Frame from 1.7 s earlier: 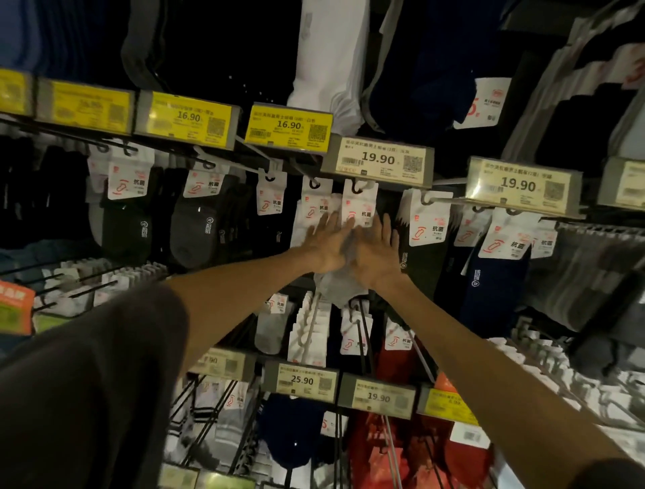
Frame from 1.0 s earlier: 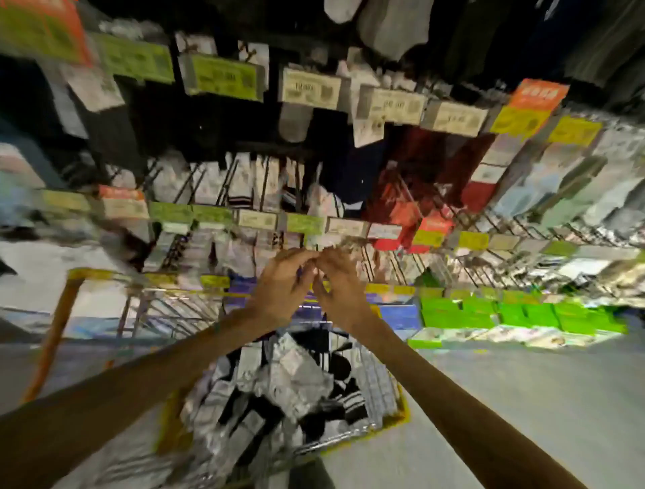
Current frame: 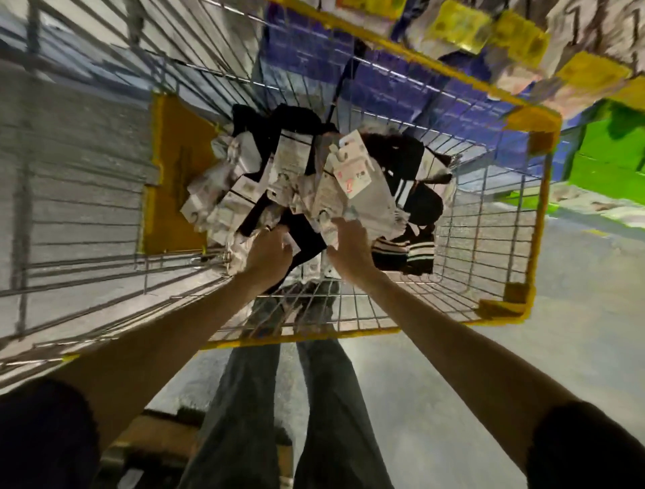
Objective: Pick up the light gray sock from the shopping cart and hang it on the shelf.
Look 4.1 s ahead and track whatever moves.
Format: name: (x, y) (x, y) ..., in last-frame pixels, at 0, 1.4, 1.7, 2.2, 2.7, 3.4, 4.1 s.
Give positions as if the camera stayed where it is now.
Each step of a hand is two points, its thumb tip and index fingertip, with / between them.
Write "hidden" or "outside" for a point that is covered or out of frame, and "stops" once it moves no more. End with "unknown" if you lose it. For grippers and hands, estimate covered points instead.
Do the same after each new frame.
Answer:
light gray ankle socks: (331, 207) (305, 239) (279, 238) (275, 233) (272, 247) (269, 242) (223, 151)
light gray ankle socks: (365, 190) (365, 190) (361, 186) (344, 188) (276, 233) (273, 230) (227, 144)
gray socks with white stripes: hidden (309, 176) (309, 176) (309, 176) (309, 176) (309, 176) (323, 169)
left hand: (288, 243)/(285, 229) (308, 207)/(316, 201) (274, 216)/(277, 213) (269, 211)/(270, 203) (271, 194)/(280, 197) (276, 205)/(269, 205) (228, 97)/(204, 97)
right hand: (331, 247)/(335, 221) (308, 218)/(303, 207) (365, 206)/(373, 181) (354, 195)/(353, 198) (284, 222)/(288, 214) (324, 193)/(320, 180) (416, 127)/(407, 87)

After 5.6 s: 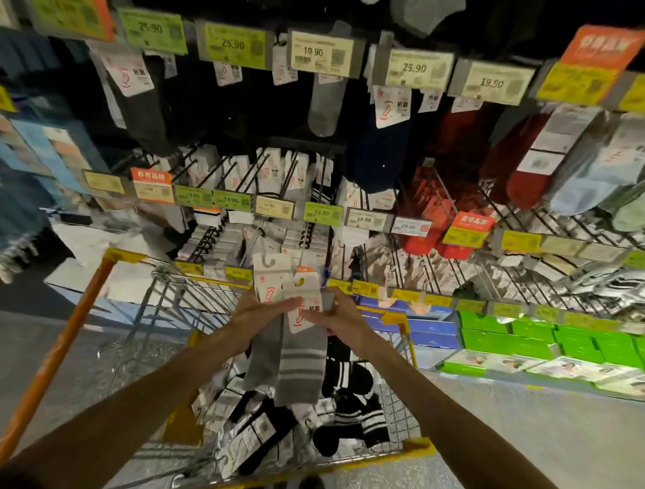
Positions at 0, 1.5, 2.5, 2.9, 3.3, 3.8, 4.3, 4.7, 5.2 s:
light gray ankle socks: (262, 338) (232, 271) (232, 265) (232, 261) (235, 260) (249, 282) (266, 295) (302, 247) (365, 169)
light gray ankle socks: (268, 333) (240, 269) (238, 262) (238, 260) (241, 259) (257, 278) (276, 291) (338, 250) (415, 170)
gray socks with white stripes: (302, 343) (268, 244) (271, 237) (284, 206) (286, 195) (289, 182) (289, 182) (289, 182) hidden
left hand: (299, 305)/(293, 289) (255, 253)/(248, 245) (255, 245)/(246, 239) (257, 245)/(248, 238) (259, 245)/(252, 236) (273, 260)/(270, 252) (292, 259)/(296, 255) (321, 218)/(324, 207) (402, 120)/(391, 101)
right hand: (310, 319)/(316, 305) (274, 232)/(275, 229) (289, 233)/(285, 233) (277, 231)/(285, 236) unknown

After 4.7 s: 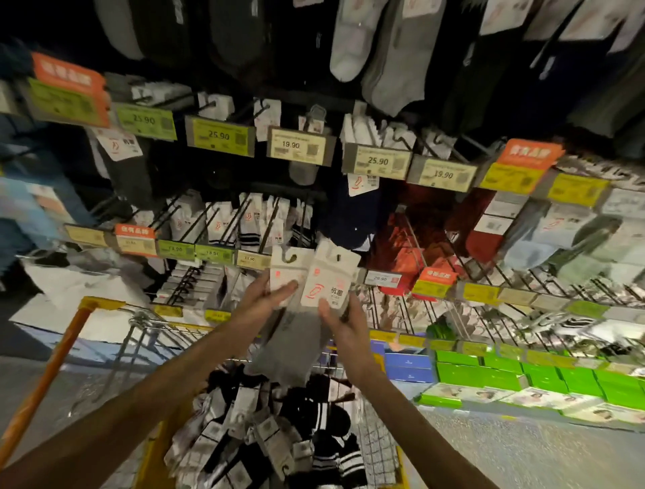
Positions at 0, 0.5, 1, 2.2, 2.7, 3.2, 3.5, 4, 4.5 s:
light gray ankle socks: (279, 313) (334, 256) (333, 135) (359, 54) (368, 51) (369, 63) (389, 73) (390, 81) (385, 76)
light gray ankle socks: (312, 315) (377, 257) (397, 139) (471, 29) (472, 32) (451, 45) (461, 59) (459, 58) (453, 59)
left hand: (297, 285)/(300, 273) (364, 218)/(357, 197) (382, 88)/(363, 49) outside outside outside outside outside outside
right hand: (324, 304)/(329, 287) (399, 234)/(399, 226) (441, 88)/(442, 83) outside outside outside outside outside outside

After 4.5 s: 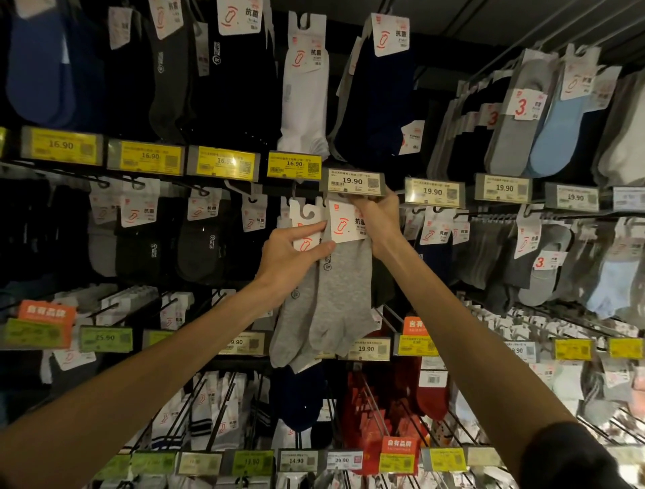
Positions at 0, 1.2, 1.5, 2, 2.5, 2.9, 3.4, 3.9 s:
light gray ankle socks: (296, 297) (278, 294) (277, 292) (336, 302) (338, 273) (348, 273) (343, 276) (335, 260)
light gray ankle socks: (344, 277) (327, 249) (326, 248) (326, 248) hidden hidden hidden hidden
left hand: (333, 243)/(325, 220) (290, 247)/(290, 225) (289, 247)/(257, 198) (354, 261)/(331, 221) (357, 221)/(332, 208) (363, 221)/(344, 207) (358, 222)/(342, 214) (323, 254)/(317, 225)
right hand: (346, 194)/(354, 182) (334, 226)/(339, 217) (339, 250)/(341, 248) (346, 225)/(341, 226) (351, 199)/(353, 186) (352, 202)/(349, 190) (352, 200)/(353, 191) (346, 222)/(356, 206)

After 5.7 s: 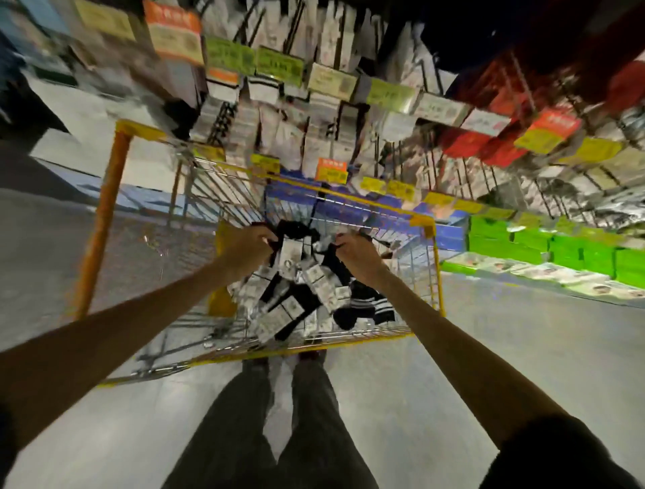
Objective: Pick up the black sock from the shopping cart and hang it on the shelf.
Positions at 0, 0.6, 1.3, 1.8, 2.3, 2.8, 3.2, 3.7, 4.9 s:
gray socks with white stripes: (321, 282) (321, 282) (309, 291) (258, 288) (248, 285) (240, 265) (267, 301) (243, 285) (258, 263)
black socks with white tag: (292, 247) (292, 247) (292, 247) (288, 251) (286, 257) (290, 278) (292, 293) (256, 271) (274, 232)
black socks with white tag: (287, 313) (287, 313) (287, 313) (287, 313) (287, 313) (287, 313) (287, 313) (285, 312) (301, 248)
right hand: (340, 250)/(336, 249) (306, 290)/(325, 263) (319, 296)/(317, 287) (296, 270)/(291, 259) (292, 266)/(283, 251) (318, 273)/(301, 256) (279, 264)/(275, 264) (307, 323)/(294, 292) (320, 226)/(303, 228)

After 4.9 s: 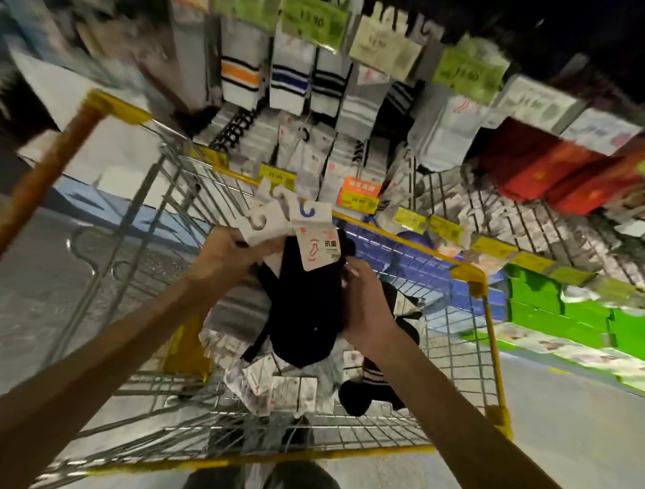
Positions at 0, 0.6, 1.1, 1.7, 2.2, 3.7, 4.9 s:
gray socks with white stripes: (240, 302) outside hidden hidden outside hidden hidden
black socks with white tag: (274, 257) outside hidden outside outside outside outside
black socks with white tag: (310, 287) outside hidden hidden outside outside outside
right hand: (342, 258)/(317, 259) outside unknown

